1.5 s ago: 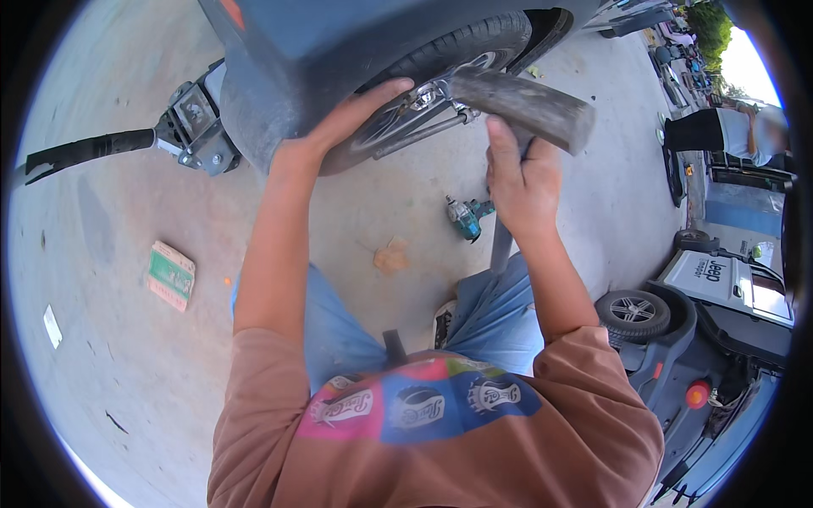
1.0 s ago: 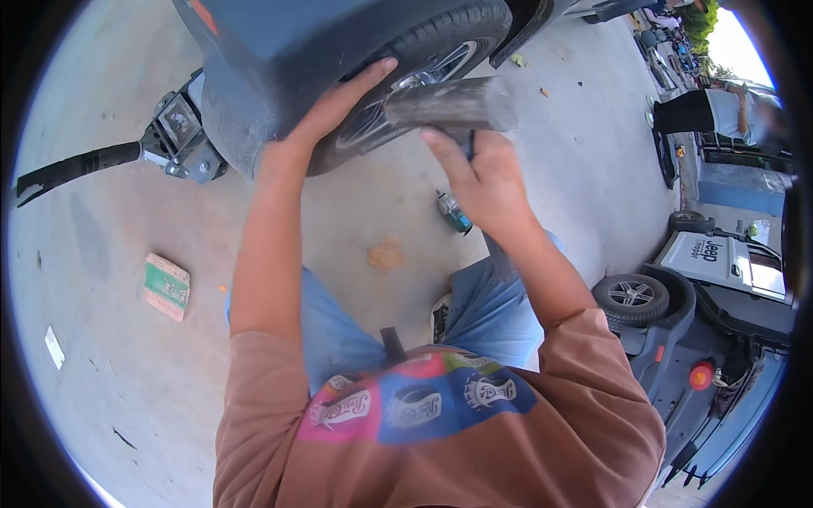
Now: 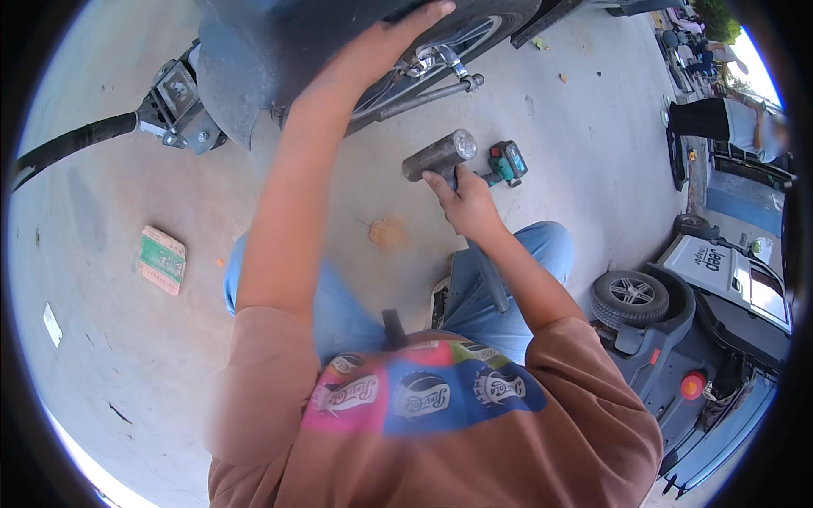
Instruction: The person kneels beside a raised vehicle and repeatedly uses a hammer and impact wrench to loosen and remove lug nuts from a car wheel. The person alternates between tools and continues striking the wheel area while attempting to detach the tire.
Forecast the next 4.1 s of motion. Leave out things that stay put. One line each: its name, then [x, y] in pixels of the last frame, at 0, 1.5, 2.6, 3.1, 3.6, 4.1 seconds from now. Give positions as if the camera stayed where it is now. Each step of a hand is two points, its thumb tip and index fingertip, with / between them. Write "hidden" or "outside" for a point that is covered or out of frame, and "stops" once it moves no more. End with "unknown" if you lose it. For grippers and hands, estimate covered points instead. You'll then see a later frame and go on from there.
steel sledge hammer: [447, 171] [498, 114] [501, 124] [543, 144] [457, 145] [386, 154]
left hand: [444, 23]/[394, 4] [429, 17]/[403, 24] [448, 14]/[426, 7] [447, 14]/[420, 7] [440, 10]/[418, 13] [443, 6]/[412, 5]
right hand: [426, 177]/[447, 183] [459, 103]/[462, 112] [441, 112]/[454, 113] [481, 131]/[478, 121] [410, 155]/[424, 121] [391, 171]/[401, 150]

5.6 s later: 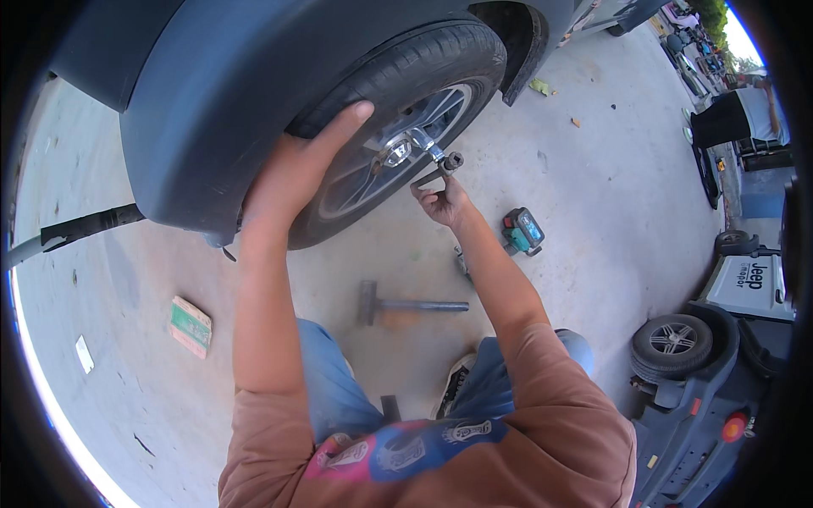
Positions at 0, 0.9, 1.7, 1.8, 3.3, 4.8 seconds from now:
sliding T-handle wrench bar: [434, 175] [458, 157] [435, 167] [430, 172] [474, 120] [414, 194]
left hand: [370, 109]/[322, 96] [361, 112]/[300, 72] [364, 115]/[310, 77] [362, 115]/[308, 75] [346, 117]/[290, 74] [244, 224]/[242, 216]
right hand: [439, 166]/[425, 183] [451, 177]/[446, 160] [427, 202]/[410, 177] [428, 198]/[412, 173] [452, 143]/[454, 125] [402, 202]/[390, 188]

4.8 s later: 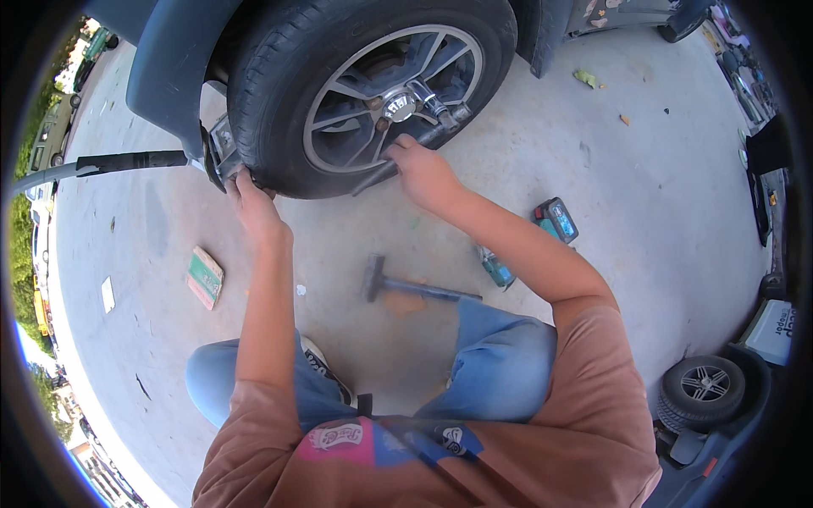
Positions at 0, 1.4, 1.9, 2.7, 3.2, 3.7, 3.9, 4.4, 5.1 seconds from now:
sliding T-handle wrench bar: [409, 151] [415, 152] [474, 119] [487, 99] [430, 197] [454, 226] stops
chrome deep socket: [432, 103] [432, 103] [430, 97] [430, 103] [478, 180] [556, 190] [532, 190] [500, 191] [469, 238]
left hand: [241, 168]/[246, 164] [235, 163]/[238, 159] [257, 155]/[235, 155] [259, 163]/[238, 159] [256, 158]/[235, 154] [249, 170]/[222, 168] [246, 175]/[220, 174] [274, 199]/[270, 198] [416, 272]/[413, 275]
right hand: [401, 162]/[388, 147] [404, 173]/[377, 169] [491, 115]/[484, 112] [529, 81]/[512, 75] [417, 193]/[412, 184] [522, 188]/[517, 175] [536, 197]/[531, 190] [511, 193]/[514, 182] [481, 242]/[477, 232]

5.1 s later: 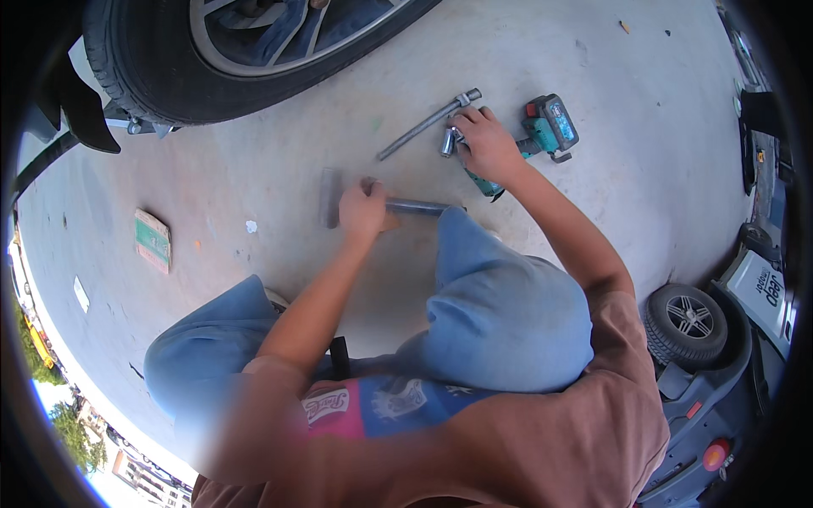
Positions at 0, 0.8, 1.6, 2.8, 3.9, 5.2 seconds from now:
chrome deep socket: [450, 140] [429, 136] [419, 150] [431, 170] [432, 168] [421, 76]
rusty lug nut: hidden hidden hidden [411, 162] [397, 135] [404, 151]
left hand: [384, 183]/[380, 187] [389, 153]/[387, 143] [394, 192]/[389, 183] [414, 171]/[422, 156] [398, 148]/[391, 133] [351, 97]/[357, 104]
right hand: [464, 143]/[457, 132] [444, 136]/[442, 124] [424, 163]/[441, 153] [438, 179]/[447, 190] [431, 182]/[448, 177] [420, 96]/[419, 89]

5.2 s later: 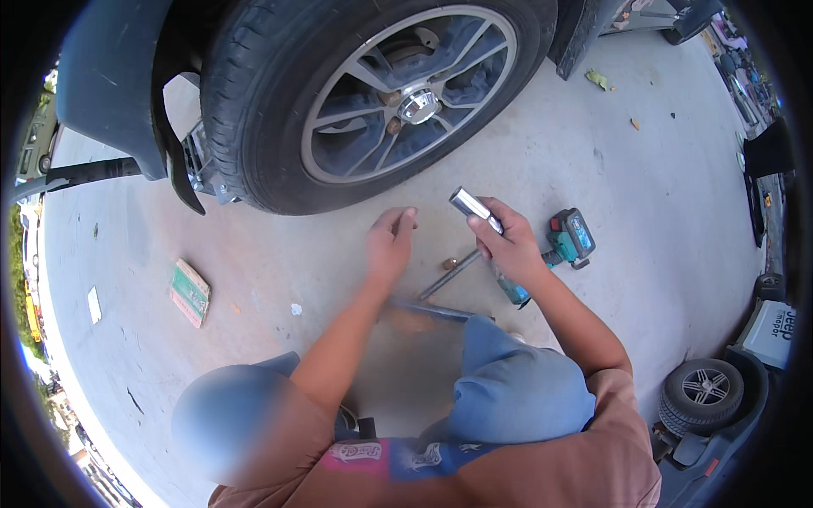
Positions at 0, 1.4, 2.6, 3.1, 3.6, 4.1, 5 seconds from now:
chrome deep socket: [473, 207] [404, 108] [415, 122] [415, 122] [420, 125] [421, 124] [414, 131]
teal cordless impact wrench: [555, 254] [555, 254] [504, 213] [441, 234] [463, 225] [413, 245] [439, 228]
left hand: [406, 212]/[410, 217] [241, 198]/[216, 154] [211, 120]/[227, 95] [210, 119]/[222, 97] [192, 126]/[214, 98] [179, 131]/[207, 102] [171, 142]/[210, 106]
right hand: [468, 220]/[465, 212] [388, 115]/[416, 146] [484, 187]/[481, 172] [426, 218]/[423, 198] [427, 220]/[430, 204] [404, 216]/[393, 204] [406, 216]/[412, 210]

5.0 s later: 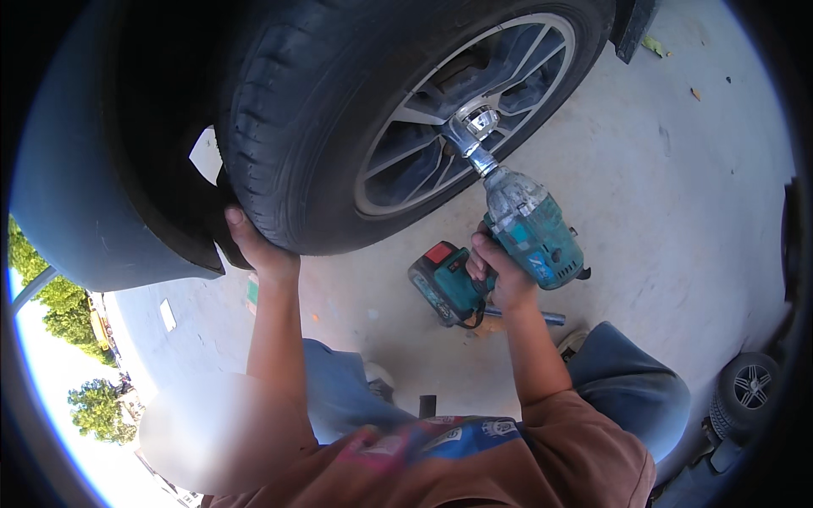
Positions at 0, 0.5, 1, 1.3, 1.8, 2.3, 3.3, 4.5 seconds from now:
teal cordless impact wrench: [508, 248] [509, 247] [498, 271] [496, 285] [620, 279] [588, 285] [607, 272] [598, 273]
left hand: [216, 207]/[247, 153] [211, 184]/[237, 142] [241, 154]/[252, 128] [251, 146]/[247, 121] [249, 144]/[240, 114] [259, 150]/[246, 126] [216, 168]/[232, 139] [228, 155]/[235, 129]
right hand: [474, 240]/[479, 231] [483, 233]/[486, 227] [492, 237]/[477, 210] [498, 248]/[486, 216] [615, 287]/[622, 252] [545, 214]/[562, 189] [607, 269]/[607, 240] [561, 216]/[568, 228]

